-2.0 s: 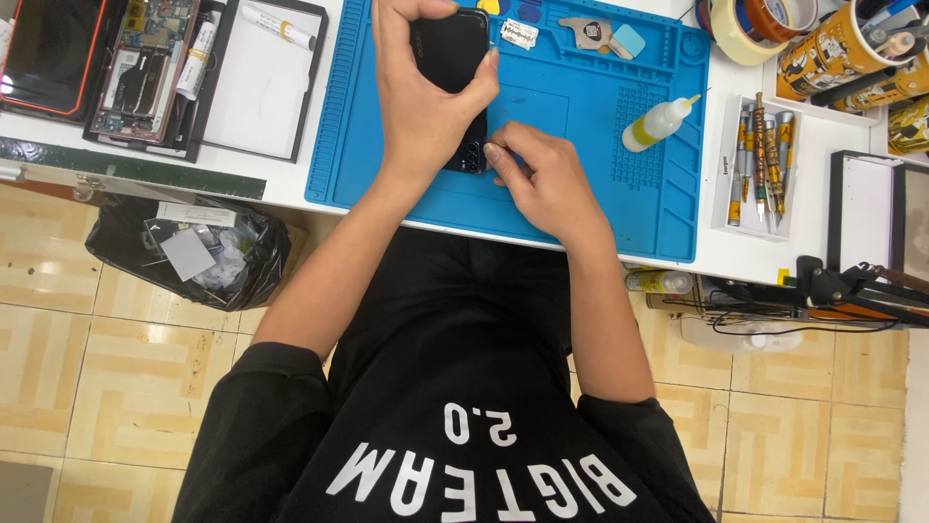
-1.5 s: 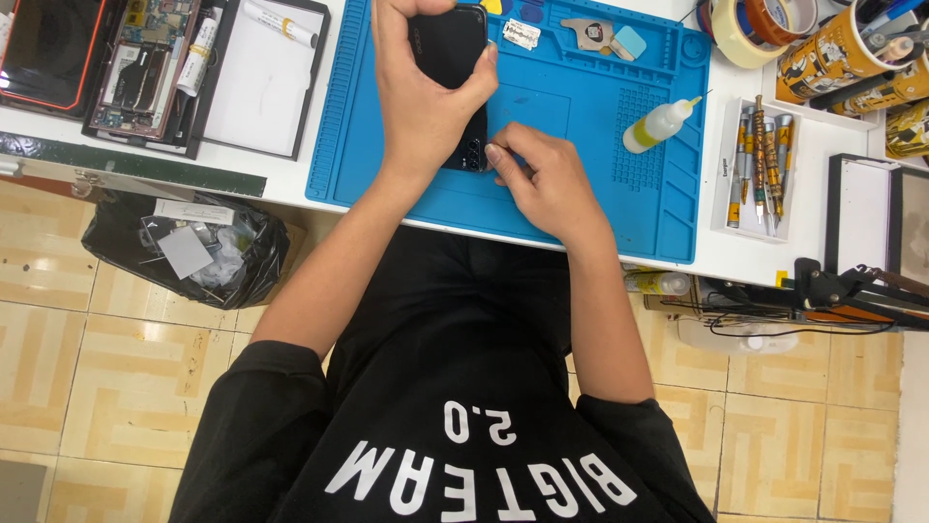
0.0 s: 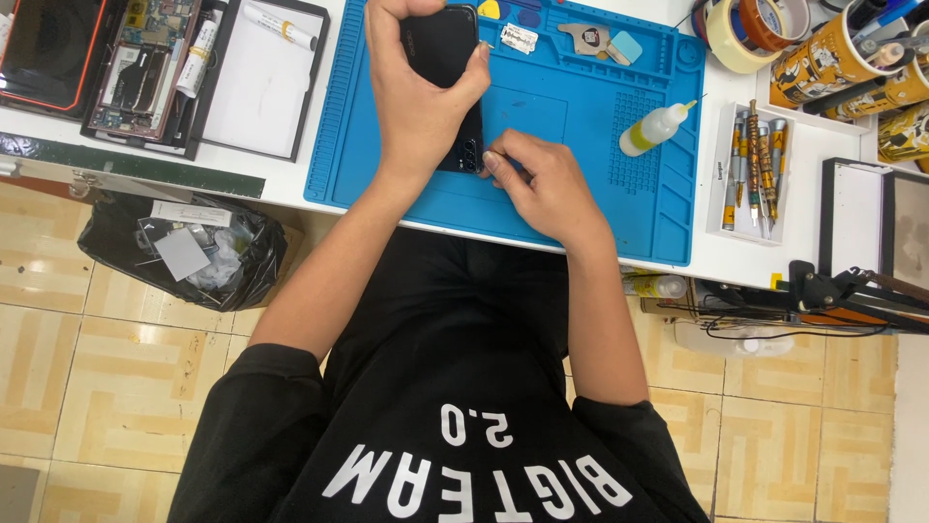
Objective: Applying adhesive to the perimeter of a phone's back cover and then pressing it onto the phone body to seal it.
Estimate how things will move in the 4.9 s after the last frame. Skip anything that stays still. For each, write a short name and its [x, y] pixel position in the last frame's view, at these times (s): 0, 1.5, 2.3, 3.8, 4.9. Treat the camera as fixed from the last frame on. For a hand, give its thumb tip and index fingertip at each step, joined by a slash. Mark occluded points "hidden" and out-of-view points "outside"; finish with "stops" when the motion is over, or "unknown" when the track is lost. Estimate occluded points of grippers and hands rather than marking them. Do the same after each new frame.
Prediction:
black Oppo smartphone: [447, 84] [410, 78] [410, 81] [418, 81] [422, 84]
needle-tip squeeze bottle with yellow label: [653, 129] [656, 126] [505, 211] [661, 140] [661, 140]
thin translucent purple pry card: [486, 164] [486, 142] [486, 142] [486, 142] [476, 155]
left hand: [480, 46]/[437, 14] [425, 24]/[366, 5] [427, 29]/[372, 11] [438, 31]/outside [445, 41]/[394, 16]
right hand: [487, 160]/[488, 172] [626, 128]/[661, 116] [479, 210]/[498, 175] [489, 147]/[498, 123] [478, 146]/[482, 142]

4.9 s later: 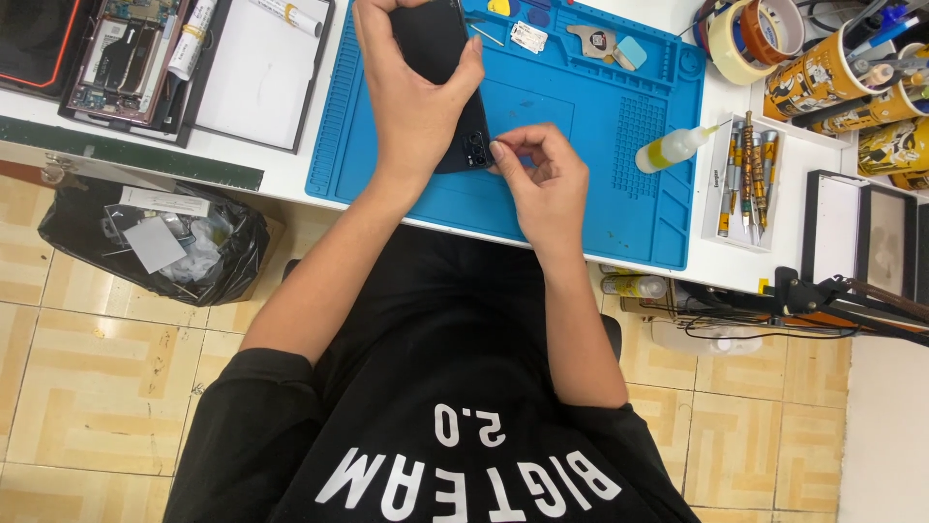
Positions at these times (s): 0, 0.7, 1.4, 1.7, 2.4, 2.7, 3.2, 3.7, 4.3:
left hand: [474, 38]/[426, 10] [479, 44]/[433, 18] [477, 42]/[431, 18] [480, 45]/[435, 18] [471, 36]/outside [473, 39]/outside [484, 51]/outside [483, 49]/outside [489, 55]/outside

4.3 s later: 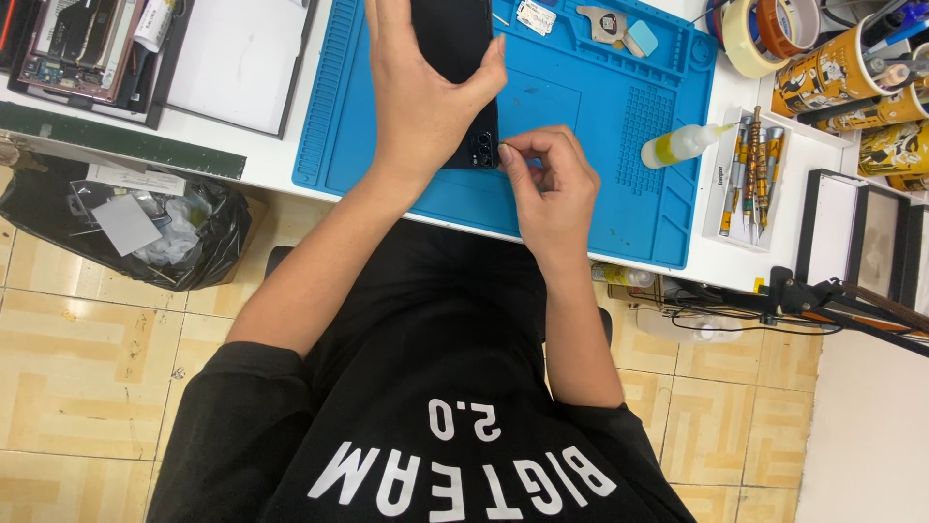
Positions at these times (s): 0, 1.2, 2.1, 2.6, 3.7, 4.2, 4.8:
black Oppo smartphone: [459, 73] [478, 77] [534, 153] [525, 171] [543, 173] [526, 179] [531, 177]
thin translucent purple pry card: hidden hidden hidden [640, 172] [628, 164] [604, 162] [571, 219]
left hand: [500, 40]/outside [505, 41]/[460, 5] [543, 208]/[545, 127] [530, 239]/[536, 108] [560, 200]/[547, 188] [516, 216]/[513, 201] [528, 207]/[526, 199]
right hand: [505, 147]/[507, 151] [512, 162]/[515, 160] [526, 237]/[553, 89] [480, 226]/[512, 109] [586, 180]/[601, 149] [573, 162]/[596, 155] [537, 227]/[544, 223]

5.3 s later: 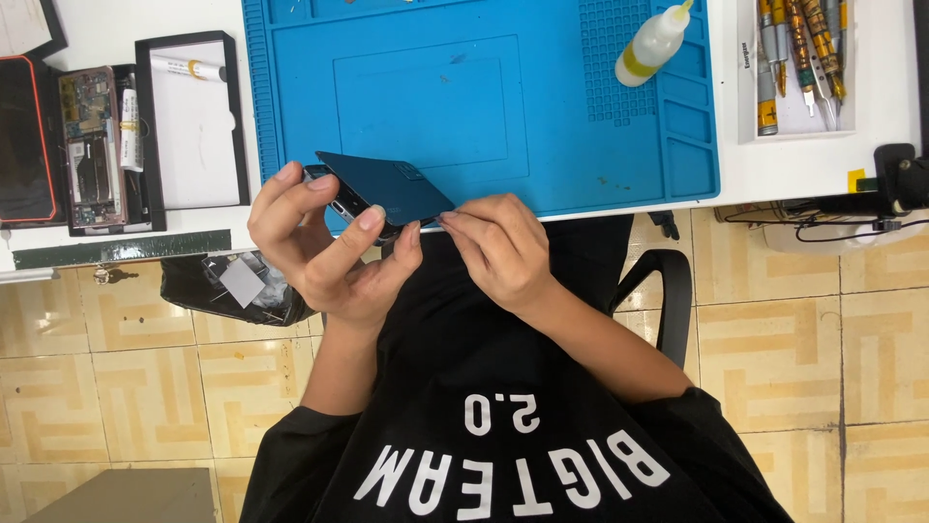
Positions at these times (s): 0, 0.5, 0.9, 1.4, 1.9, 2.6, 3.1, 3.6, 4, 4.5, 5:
black Oppo smartphone: [380, 193] [383, 194] [385, 191] [385, 191] [384, 192] [383, 190] [382, 190] [379, 192] [379, 193] [373, 198] [335, 199]
left hand: [411, 221]/[375, 224] [412, 221]/[377, 220] [413, 219]/[378, 222] [411, 217]/[379, 220] [412, 217]/[378, 220] [413, 217]/[379, 220] [412, 215]/[378, 218] [408, 217]/[375, 220] [405, 218]/[371, 221] [421, 213]/[354, 227] [358, 215]/[237, 227]
right hand: [444, 214]/[448, 213] [447, 215]/[454, 214] [447, 215]/[457, 217] [447, 214]/[457, 216] [448, 219]/[455, 215] [449, 206]/[457, 211] [450, 206]/[462, 215] [456, 208]/[455, 214] [460, 208]/[456, 211] [449, 215]/[453, 204] [709, 99]/[822, 74]

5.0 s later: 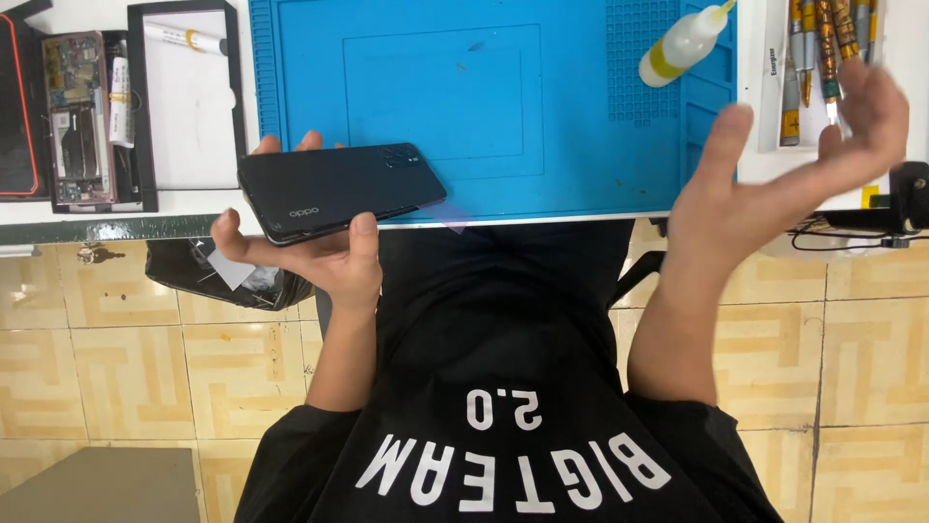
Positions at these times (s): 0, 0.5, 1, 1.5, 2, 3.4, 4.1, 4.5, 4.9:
black Oppo smartphone: [343, 189] [324, 179] [322, 179] [324, 178] [325, 177] [316, 155] [328, 150] stops
needle-tip squeeze bottle with yellow label: [681, 46] [671, 48] [545, 196] [507, 218] [520, 210] [653, 96] stops
thin translucent purple pry card: [446, 214] [429, 219] [425, 220] [429, 219] [429, 216] [424, 192] [431, 188] stops
left hand: [366, 206]/[239, 215] [344, 200]/[225, 197] [343, 203]/[243, 201] [345, 205]/[249, 196] [347, 202]/[252, 196] [346, 175]/[237, 138] [371, 165]/[262, 131] [371, 168]/[263, 134] [379, 173]/[273, 140]
right hand: [746, 106]/[871, 88] [650, 70]/[699, 43] [530, 220]/[525, 160] [491, 243]/[474, 191] [499, 234]/[485, 184] [426, 191]/[427, 190] [438, 191]/[442, 189] stops

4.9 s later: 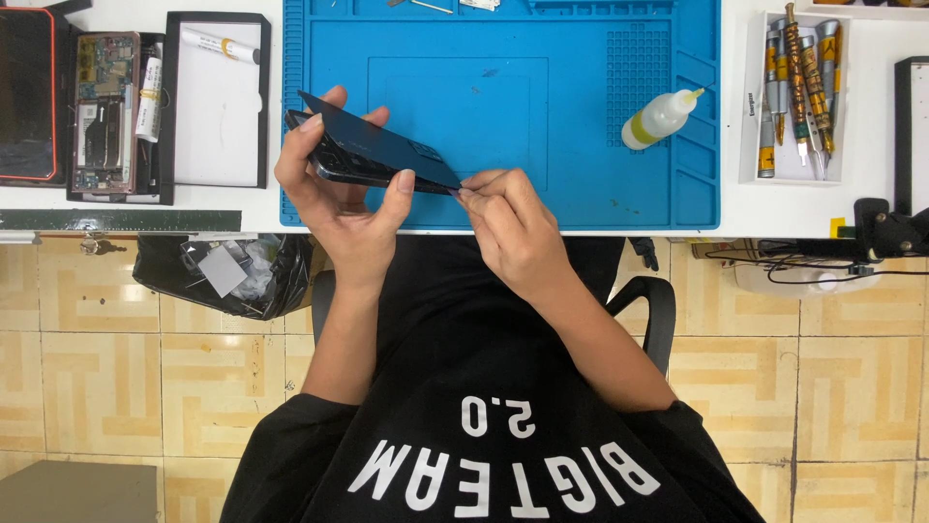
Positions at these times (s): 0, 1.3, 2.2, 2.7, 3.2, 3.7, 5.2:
black Oppo smartphone: [373, 150] [372, 137] [367, 135] [373, 144] [368, 143] [365, 143] [305, 199]
left hand: [410, 171]/[323, 130] [405, 145]/[318, 101] [405, 143]/[312, 96] [404, 144]/[317, 94] [396, 140]/[311, 94] [389, 138]/[301, 90] [313, 205]/[238, 127]
right hand: [461, 197]/[467, 195] [462, 187]/[461, 181] [459, 193]/[460, 181] [461, 192]/[464, 192] [459, 194]/[462, 194] [455, 196]/[459, 193] [469, 175]/[475, 164]

